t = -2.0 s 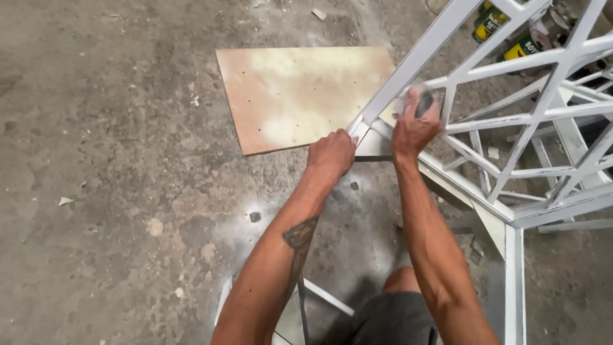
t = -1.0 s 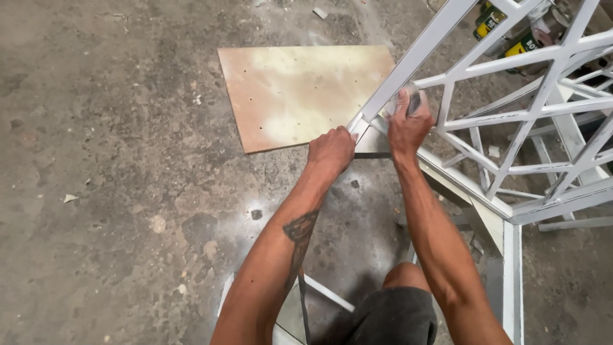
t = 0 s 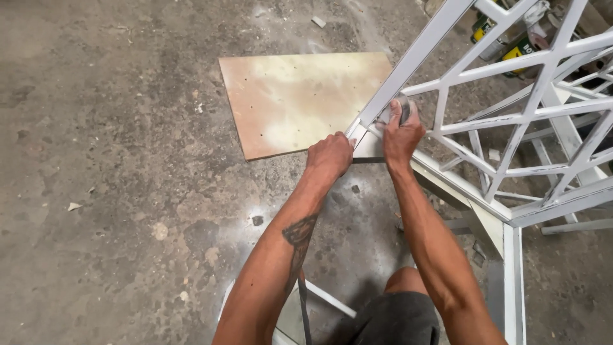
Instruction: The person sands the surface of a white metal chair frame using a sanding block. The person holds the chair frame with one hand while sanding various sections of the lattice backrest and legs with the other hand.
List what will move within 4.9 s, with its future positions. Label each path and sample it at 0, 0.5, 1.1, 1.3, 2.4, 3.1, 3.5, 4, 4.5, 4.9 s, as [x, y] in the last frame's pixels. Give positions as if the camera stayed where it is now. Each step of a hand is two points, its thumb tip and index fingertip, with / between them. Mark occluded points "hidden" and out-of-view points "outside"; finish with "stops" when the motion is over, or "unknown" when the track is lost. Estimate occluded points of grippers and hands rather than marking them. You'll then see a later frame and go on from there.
gray folded sandpaper: [402, 110] [408, 110] [409, 109] [404, 110] [404, 107] [437, 122] [436, 114] [436, 98] [423, 101] [410, 103]
right hand: [393, 99]/[391, 111] [408, 98]/[404, 102] [404, 96]/[398, 109] [394, 97]/[394, 107] [392, 96]/[395, 119] [434, 112]/[429, 104] [425, 119]/[430, 96] [413, 88]/[436, 104] [406, 89]/[417, 102] [393, 93]/[407, 107]

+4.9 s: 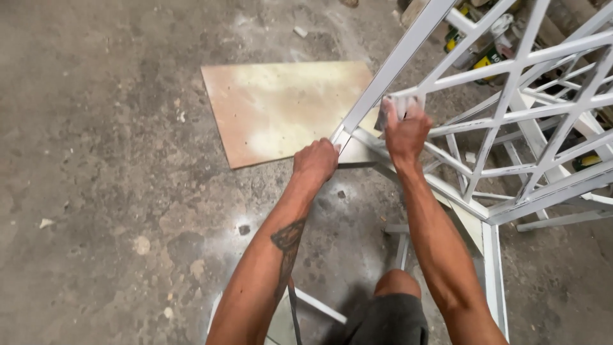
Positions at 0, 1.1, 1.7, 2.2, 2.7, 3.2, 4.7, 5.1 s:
gray folded sandpaper: [396, 109] [397, 110] [397, 106] [388, 112] [397, 120] [386, 128] [399, 94] [404, 85]
left hand: [335, 149]/[324, 152] [336, 150]/[324, 151] [336, 148]/[323, 150] [334, 149]/[324, 149] [333, 147]/[322, 147] [378, 136]/[382, 124] [410, 100]/[375, 107] [416, 92]/[379, 103]
right hand: [379, 100]/[392, 112] [392, 94]/[399, 103] [393, 97]/[401, 107] [379, 104]/[388, 112] [384, 116]/[394, 127] [441, 138]/[449, 129] outside outside

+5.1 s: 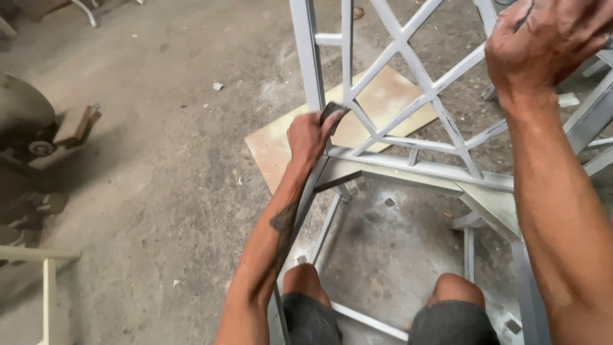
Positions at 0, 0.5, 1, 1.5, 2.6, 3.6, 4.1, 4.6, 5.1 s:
gray folded sandpaper: [332, 112] [335, 142] [342, 112] [351, 123] [346, 172] [358, 104] [355, 108] [360, 113] [354, 115]
left hand: [344, 112]/[320, 135] [338, 139]/[317, 160] [344, 101]/[344, 134] [351, 116]/[364, 142] [336, 172]/[346, 183] [327, 164]/[321, 165] [322, 168]/[318, 170] stops
right hand: outside [518, 8]/outside outside [521, 4]/outside [378, 149]/[374, 150] [340, 105]/[353, 113] [339, 114]/[356, 118] [349, 120]/[365, 128] [337, 121]/[357, 132]

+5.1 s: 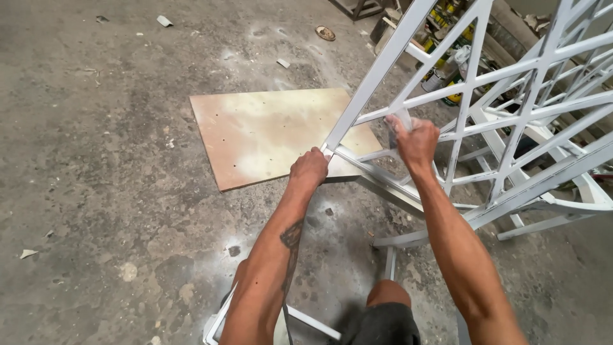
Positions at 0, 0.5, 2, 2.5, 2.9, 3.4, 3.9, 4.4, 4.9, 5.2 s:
gray folded sandpaper: [399, 123] [407, 137] [399, 127] [420, 120] [408, 121] [410, 122] [421, 127] [395, 131] stops
right hand: [382, 121]/[393, 138] [392, 132]/[401, 147] [390, 138]/[400, 116] [409, 129]/[424, 107] [402, 118]/[403, 117] [407, 121]/[407, 125] [416, 132]/[430, 108] [392, 141]/[395, 124] [390, 135]/[397, 118] [390, 135]/[395, 119]

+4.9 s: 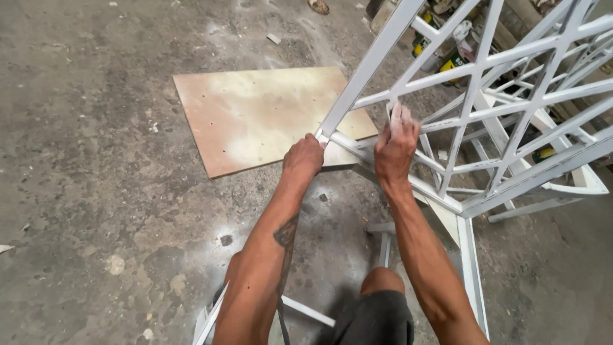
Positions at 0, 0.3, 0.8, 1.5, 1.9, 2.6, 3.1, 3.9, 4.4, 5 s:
gray folded sandpaper: [395, 114] [394, 117] [414, 128] [404, 114] [408, 103] [387, 108] [398, 105] [427, 97] [447, 91] [436, 98]
right hand: [388, 122]/[396, 104] [388, 123]/[395, 106] [406, 132]/[413, 116] [389, 109]/[404, 117] [390, 94]/[406, 107] [369, 100]/[382, 114] [381, 95]/[390, 106] [409, 87]/[414, 96] [425, 75]/[431, 92] [424, 84]/[425, 104]

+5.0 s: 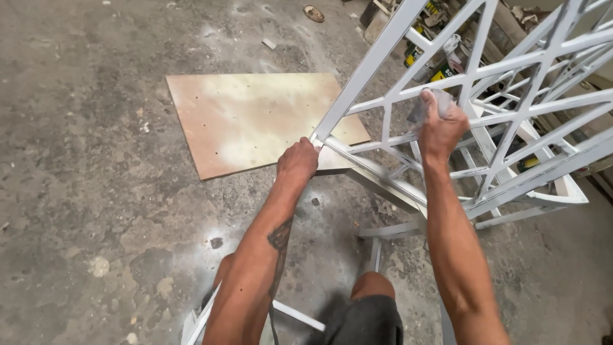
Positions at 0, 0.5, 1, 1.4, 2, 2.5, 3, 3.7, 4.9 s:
gray folded sandpaper: [430, 106] [418, 143] [387, 111] [390, 101] [434, 90] [436, 89] [445, 82] [448, 96] [466, 85]
left hand: [315, 146]/[303, 147] [416, 142]/[395, 124] [384, 106]/[385, 101] [406, 102]/[382, 96] [462, 85]/[434, 92] [462, 86]/[434, 94] [465, 84]/[443, 77] [456, 93]/[455, 80] [475, 89]/[465, 95]
right hand: [419, 92]/[419, 111] [433, 139]/[416, 141] outside [601, 101]/[577, 130] [586, 107]/[579, 124] [603, 108]/outside [587, 106]/outside stops

